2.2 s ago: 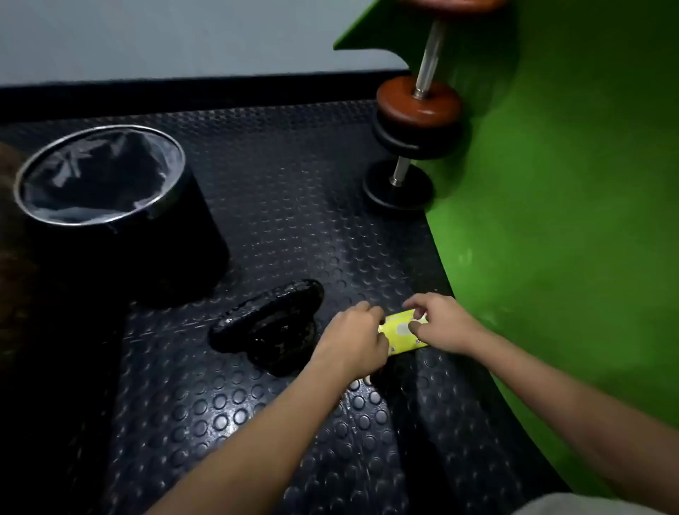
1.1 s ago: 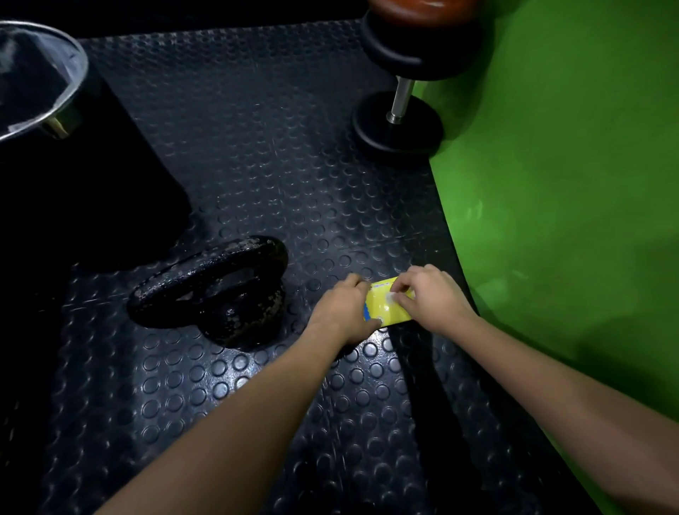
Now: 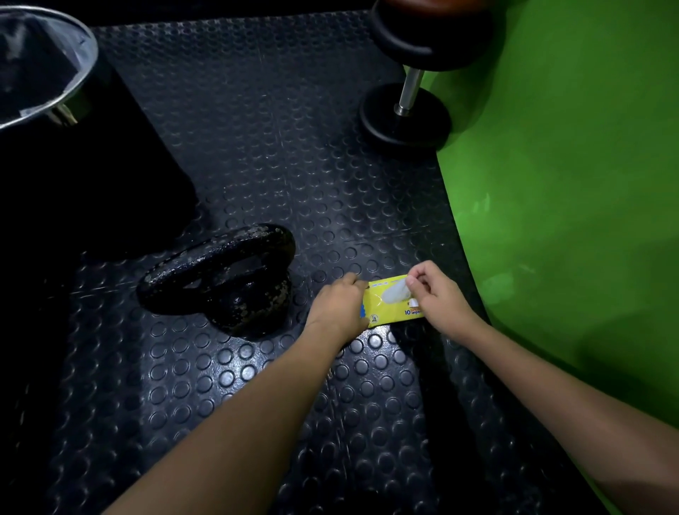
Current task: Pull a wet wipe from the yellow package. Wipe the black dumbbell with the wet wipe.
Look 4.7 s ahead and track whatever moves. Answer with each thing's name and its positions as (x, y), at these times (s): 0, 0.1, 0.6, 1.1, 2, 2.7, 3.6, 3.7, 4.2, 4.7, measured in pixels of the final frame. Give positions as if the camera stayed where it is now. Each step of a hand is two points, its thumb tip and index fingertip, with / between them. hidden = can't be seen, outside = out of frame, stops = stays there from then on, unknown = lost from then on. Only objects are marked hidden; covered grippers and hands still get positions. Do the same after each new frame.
yellow wet wipe package: (395, 298) (394, 298) (398, 297) (407, 290) (411, 296) (402, 298) stops
white wet wipe: (397, 291) (397, 291) (406, 284) (424, 277) (433, 268) (380, 286) (174, 312) (164, 294) (176, 270) (172, 244)
left hand: (368, 317)/(367, 279) (367, 317)/(366, 280) (371, 317)/(367, 281) (378, 308)/(377, 277) (373, 304)/(376, 278) (377, 301)/(378, 286) (167, 241)/(128, 258) (133, 244)/(107, 251) (130, 242)/(125, 185) (83, 178)/(133, 222)
right hand: (409, 279)/(408, 284) (408, 277)/(408, 281) (415, 267)/(414, 270) (429, 259)/(428, 264) (455, 240)/(454, 243) (377, 261)/(370, 261) (216, 271)/(221, 267) (218, 254)/(219, 249) (183, 241)/(183, 179) (158, 188)/(198, 204)

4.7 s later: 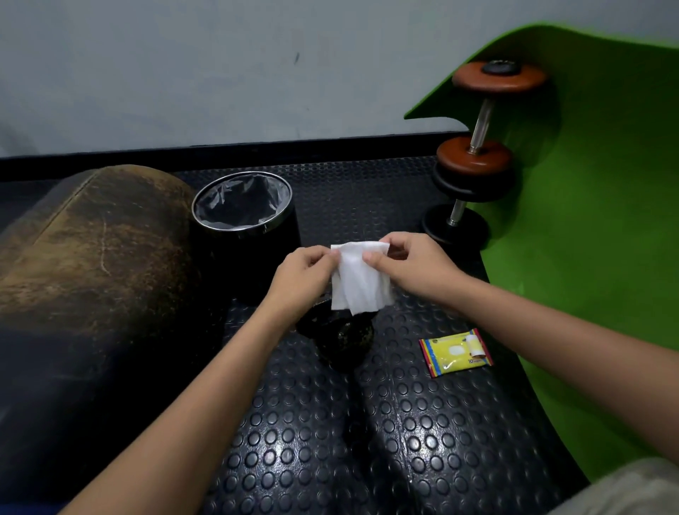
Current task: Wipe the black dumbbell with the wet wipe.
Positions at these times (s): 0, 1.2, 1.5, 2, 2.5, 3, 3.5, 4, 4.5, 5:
white wet wipe: (360, 277) (384, 298) (384, 300) (389, 311) (370, 310) (384, 345) (380, 343) (378, 362) (372, 373) (369, 364)
black kettlebell (dumbbell): (342, 332) (347, 321) (346, 322) (349, 334) (346, 354) (348, 383) (341, 375) stops
left hand: (339, 250)/(345, 268) (344, 307)/(337, 287) (341, 308)/(342, 292) (351, 326)/(352, 309) (347, 346)/(341, 324) (345, 375)/(349, 352) (342, 364)/(340, 345) (338, 360)/(334, 347) (334, 341)/(337, 350) (334, 339)/(336, 349)
right hand: (362, 255)/(371, 263) (386, 294)/(377, 292) (382, 297)/(370, 296) (388, 313)/(375, 312) (373, 309)/(363, 313) (388, 342)/(374, 349) (391, 349)/(379, 357) (386, 363)/(372, 360) (372, 377)/(365, 364) (365, 368)/(369, 366)

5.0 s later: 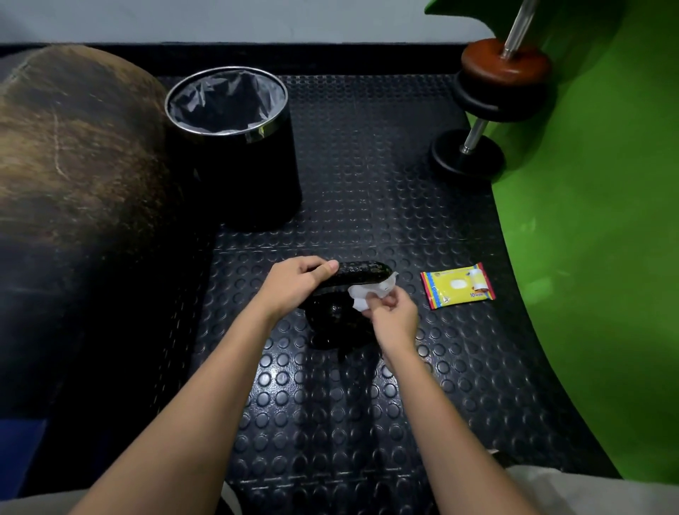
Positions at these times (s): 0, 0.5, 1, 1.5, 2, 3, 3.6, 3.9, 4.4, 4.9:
white wet wipe: (371, 292) (370, 294) (385, 285) (389, 281) (378, 295) (379, 286) stops
left hand: (337, 262)/(338, 273) (337, 260)/(339, 274) (338, 262)/(341, 272) (311, 296)/(313, 271) (303, 294)/(299, 280) stops
right hand: (367, 296)/(371, 294) (366, 299)/(369, 292) (384, 291)/(373, 273) (387, 292)/(379, 268) (378, 299)/(374, 276) (365, 294)/(376, 277) (363, 296)/(373, 273) (366, 295)/(376, 270) (372, 292)/(377, 263) (369, 297)/(374, 268)

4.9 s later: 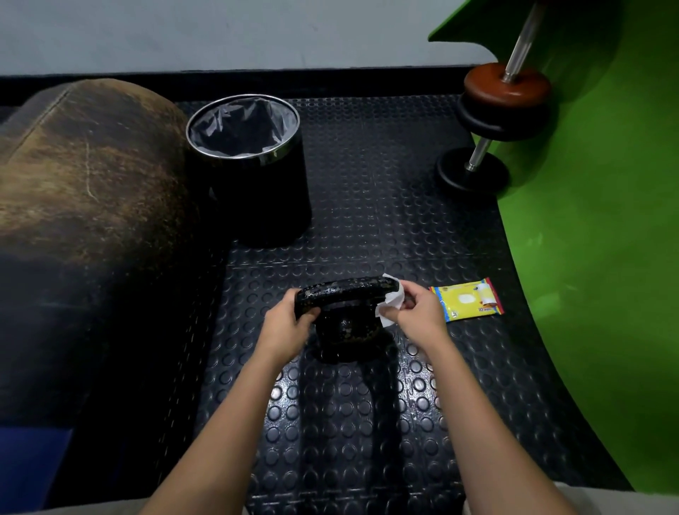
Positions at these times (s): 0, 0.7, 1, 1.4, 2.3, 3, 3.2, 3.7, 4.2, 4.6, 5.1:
right hand: (378, 312)/(383, 283) (381, 311)/(383, 281) (383, 311)/(385, 282) (402, 273)/(385, 274) (401, 268)/(384, 273) (397, 267)/(376, 273) (396, 269)/(373, 273) (400, 271)/(381, 272) (399, 269)/(379, 270) (402, 271)/(381, 271) (396, 271)/(374, 274)

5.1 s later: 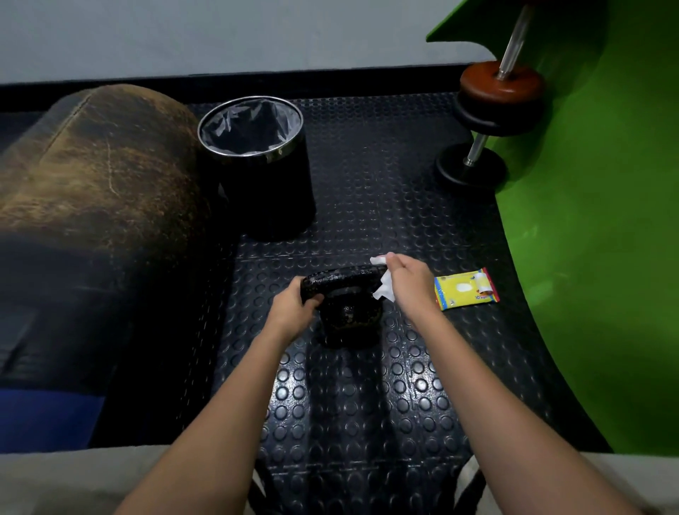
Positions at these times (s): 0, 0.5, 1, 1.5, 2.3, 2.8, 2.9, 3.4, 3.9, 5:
white wet wipe: (384, 282) (392, 283) (372, 279) (380, 277) (380, 269) (373, 269) (388, 271) (370, 271) (383, 276) (385, 279)
right hand: (392, 258)/(372, 262) (398, 256)/(377, 263) (384, 283)/(373, 264) (386, 266)/(384, 265) (388, 260)/(377, 266) (382, 260)/(369, 262) (394, 263)/(383, 271) (379, 262)/(367, 262) (392, 267)/(382, 261) (399, 276)/(389, 261)

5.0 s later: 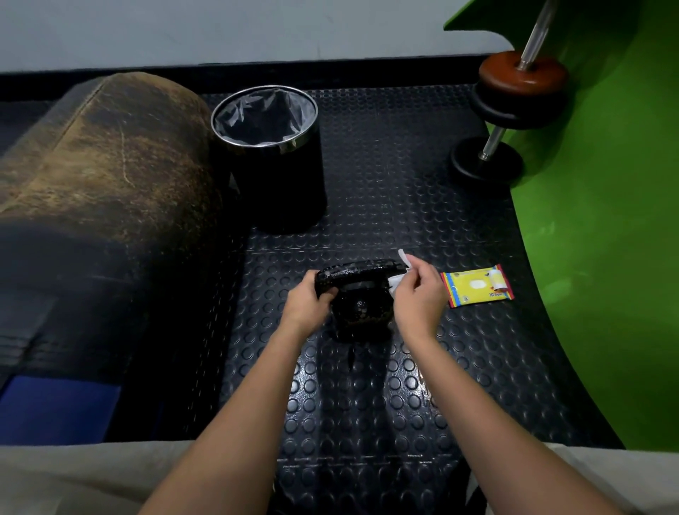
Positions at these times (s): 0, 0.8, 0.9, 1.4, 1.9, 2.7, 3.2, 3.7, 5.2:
white wet wipe: (401, 274) (373, 256) (391, 263) (387, 258) (395, 260) (377, 259) (385, 257) (372, 261) (366, 263)
left hand: (332, 287)/(326, 275) (331, 287)/(326, 276) (333, 288)/(328, 277) (332, 287)/(326, 275) (333, 287)/(327, 276) (331, 287)/(327, 274) (333, 287)/(328, 276) (331, 288)/(326, 275) (333, 270)/(326, 259)
right hand: (416, 271)/(405, 256) (390, 252)/(375, 263) (398, 249)/(399, 270) (391, 244)/(383, 264) (411, 255)/(394, 260) (385, 267)/(377, 257) (397, 267)/(388, 257) (371, 270)/(365, 259) (379, 266)/(370, 258)

